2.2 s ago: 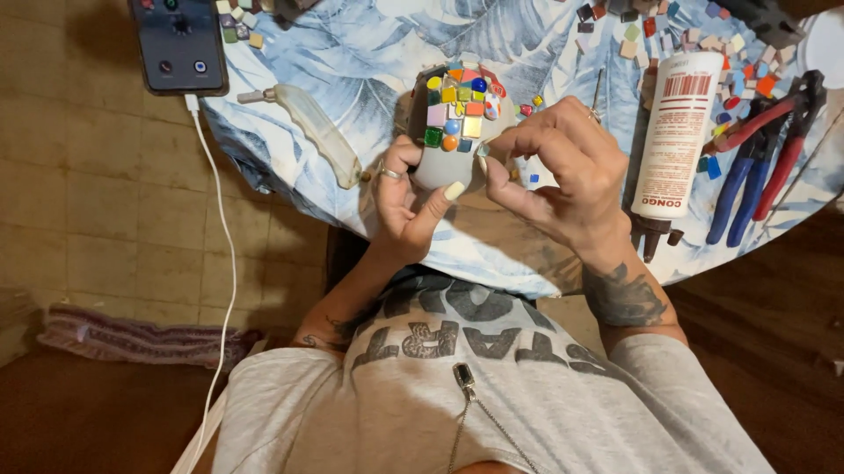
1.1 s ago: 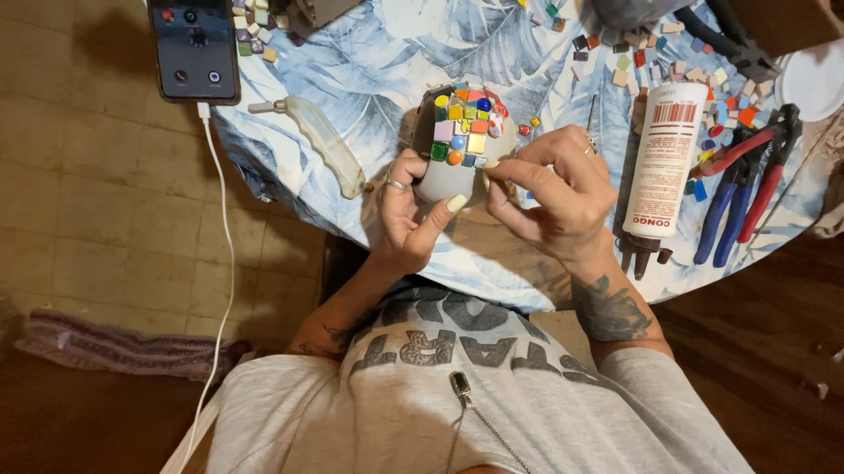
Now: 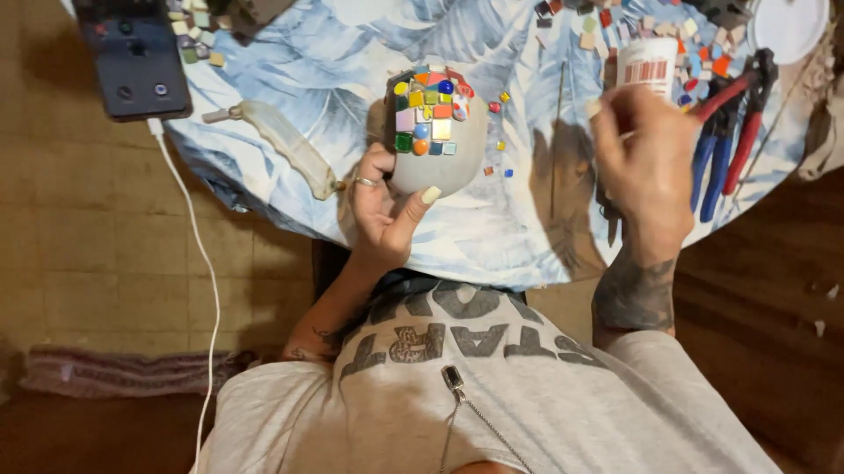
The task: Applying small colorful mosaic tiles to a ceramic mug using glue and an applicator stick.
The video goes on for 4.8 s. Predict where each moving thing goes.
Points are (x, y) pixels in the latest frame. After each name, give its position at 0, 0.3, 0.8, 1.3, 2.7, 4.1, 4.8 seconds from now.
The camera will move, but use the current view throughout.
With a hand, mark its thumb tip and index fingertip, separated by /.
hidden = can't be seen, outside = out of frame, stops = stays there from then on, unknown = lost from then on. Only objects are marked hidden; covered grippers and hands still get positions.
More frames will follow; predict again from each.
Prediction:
long thin applicator stick: (557, 138) (557, 138) (628, 129) (637, 195) (578, 208) (575, 215) (548, 138)
right hand: (603, 107)/(600, 109) (556, 178)/(566, 183) (578, 148)/(579, 151) (582, 164)/(556, 139) (476, 178)/(469, 164) (472, 189)/(465, 178) (511, 133)/(503, 140)

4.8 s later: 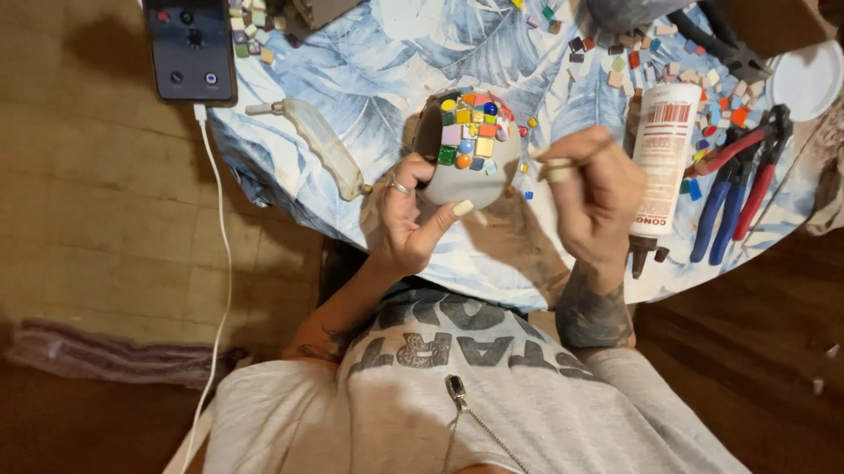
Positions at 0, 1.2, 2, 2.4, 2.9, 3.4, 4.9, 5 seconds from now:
long thin applicator stick: (583, 161) (531, 152) (660, 133) (676, 183) (674, 172) (642, 243) (621, 249) (621, 249)
right hand: (548, 152)/(540, 158) (493, 168)/(511, 164) (632, 132)/(728, 91) (675, 164)/(655, 162) (618, 169)/(598, 162) (541, 199)/(524, 183) (537, 205)/(517, 190) (537, 205)/(517, 190)

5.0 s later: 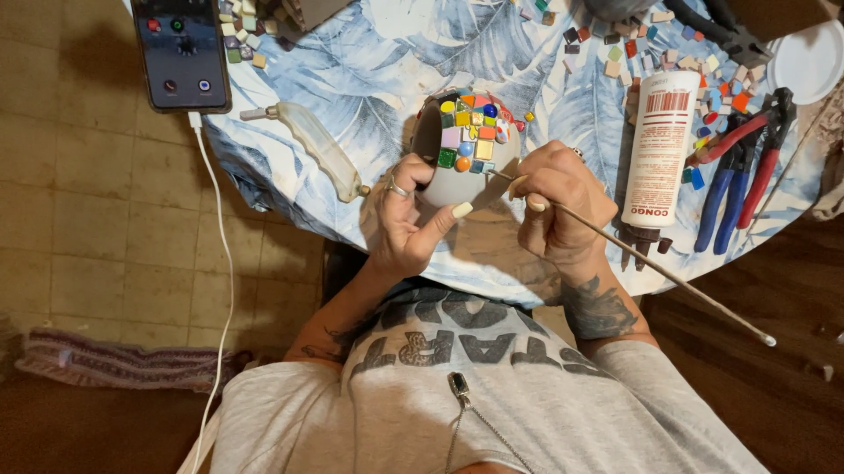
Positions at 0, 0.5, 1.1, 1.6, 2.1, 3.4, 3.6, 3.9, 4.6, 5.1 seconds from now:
grey mosaic-covered ceramic mug: (467, 150) (468, 150) (468, 150) (470, 151) (469, 151) (469, 152) (469, 153) (470, 153) (527, 155) (569, 114)
long thin applicator stick: (620, 245) (632, 243) (637, 240) (641, 246) (631, 244) (626, 248) (626, 249) (640, 231) (669, 231) (675, 188)
small pale blue square tile: (489, 169) (490, 169) (490, 169) (491, 169) (491, 170) (491, 171) (491, 171) (492, 173) (531, 184) (564, 133)
left hand: (462, 207)/(442, 190) (467, 207)/(444, 190) (467, 206)/(444, 189) (468, 208)/(442, 190) (469, 206)/(444, 189) (469, 206)/(445, 190) (469, 207)/(443, 190) (467, 208)/(444, 193) (463, 99)/(476, 150) (554, 2)/(529, 91)
right hand: (533, 203)/(514, 188) (541, 209)/(518, 191) (541, 206)/(518, 191) (547, 204)/(524, 189) (542, 204)/(520, 186) (537, 207)/(518, 189) (538, 207)/(519, 189) (568, 210)/(539, 201) (651, 234)/(625, 231) (641, 222)/(615, 222)

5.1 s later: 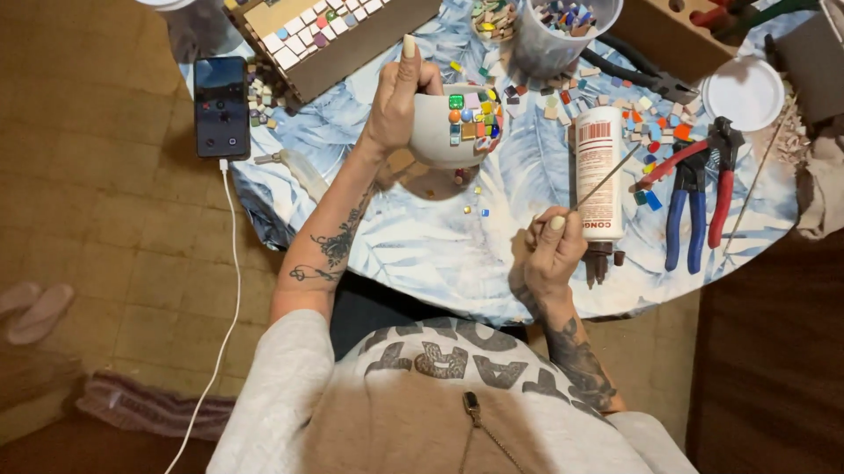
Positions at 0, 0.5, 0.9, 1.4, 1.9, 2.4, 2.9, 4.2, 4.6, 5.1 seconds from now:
grey mosaic-covered ceramic mug: (455, 125) (439, 134) (388, 136) (363, 133) (401, 109) (403, 111) (420, 157) stops
long thin applicator stick: (589, 192) (563, 181) (538, 179) (527, 172) (523, 165) (508, 182) stops
white glue bottle with brown nozzle: (599, 179) (599, 179) (599, 179) (599, 179) (599, 179) (600, 170) (717, 150) (679, 174) (670, 178) (665, 184)
small pale blue square tile: (455, 140) (416, 150) hidden hidden hidden hidden hidden hidden hidden hidden
left hand: (409, 47)/(431, 115) (374, 59)/(410, 122) (317, 35)/(347, 116) (297, 27)/(328, 100) (328, 33)/(356, 93) (341, 69)/(396, 96) (344, 108)/(375, 154) stops
right hand: (556, 219)/(541, 225) (541, 213)/(524, 212) (531, 209)/(523, 194) (532, 202)/(528, 180) (532, 202)/(531, 173) (572, 185)/(585, 168) (677, 174)/(656, 137) (536, 183)/(698, 168) (538, 186)/(700, 171) (539, 186)/(702, 178)

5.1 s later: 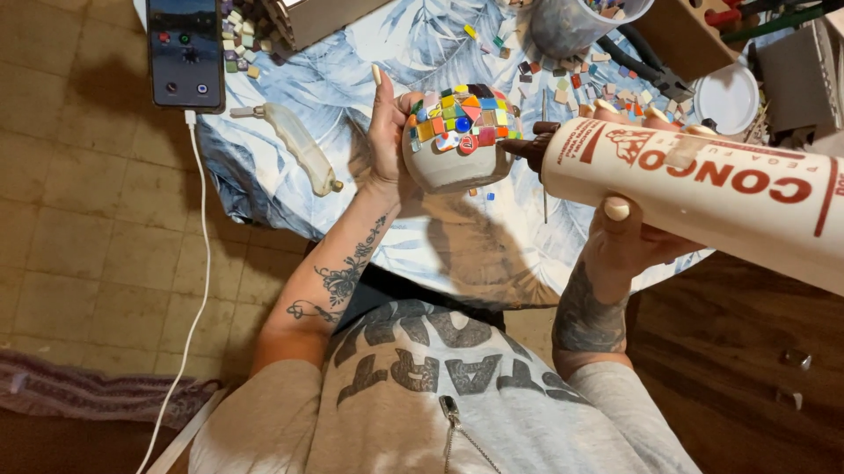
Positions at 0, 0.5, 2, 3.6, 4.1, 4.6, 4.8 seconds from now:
grey mosaic-covered ceramic mug: (459, 137) (461, 139) (461, 142) (472, 141) (458, 109) (446, 78) (447, 74)
white glue bottle with brown nozzle: (688, 188) (688, 193) (676, 207) (640, 138) (602, 136) (591, 143) (591, 143)
left hand: (381, 75)/(410, 132) (384, 76)/(416, 134) (387, 79)/(414, 134) (400, 84)/(437, 127) unknown
right hand: (625, 193)/(744, 190) (631, 205)/(739, 212) (694, 255)/(683, 198) (662, 143)/(631, 118) (603, 161)/(629, 146) (503, 137)/(505, 122) (492, 131)/(499, 123)

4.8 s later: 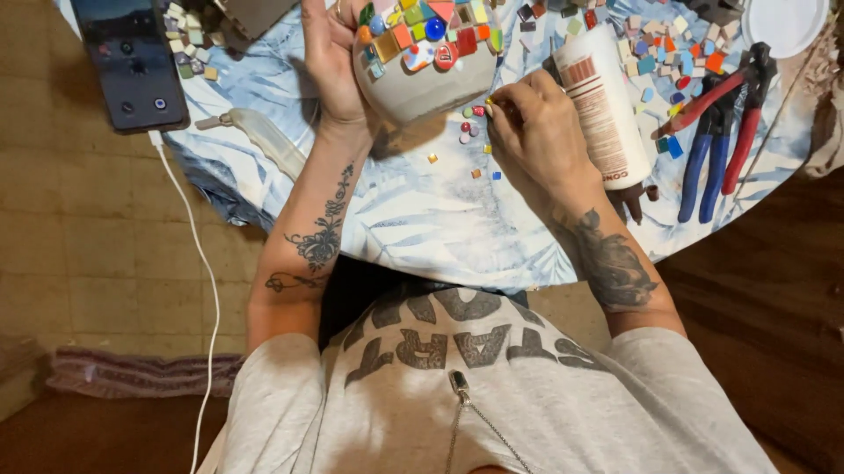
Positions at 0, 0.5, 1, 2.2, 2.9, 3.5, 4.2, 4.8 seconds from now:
grey mosaic-covered ceramic mug: (426, 57) (429, 54) (427, 56) (431, 59) (430, 59) (432, 65) (442, 80) (447, 72)
small yellow square tile: (489, 101) (529, 82) (472, 83) (467, 82) (465, 80) (469, 94) (464, 114) (475, 105)
left hand: outside/(363, 36) outside/(370, 57) outside/(372, 54) outside/(378, 57) outside/(377, 56) outside/(379, 58) outside/(381, 70) outside/(387, 68)
right hand: (491, 106)/(499, 94) (530, 84)/(538, 84) (474, 82)/(486, 63) (469, 79)/(477, 64) (467, 83)/(474, 68) (496, 151)/(474, 116) (486, 166)/(470, 116) (489, 118)/(520, 105)

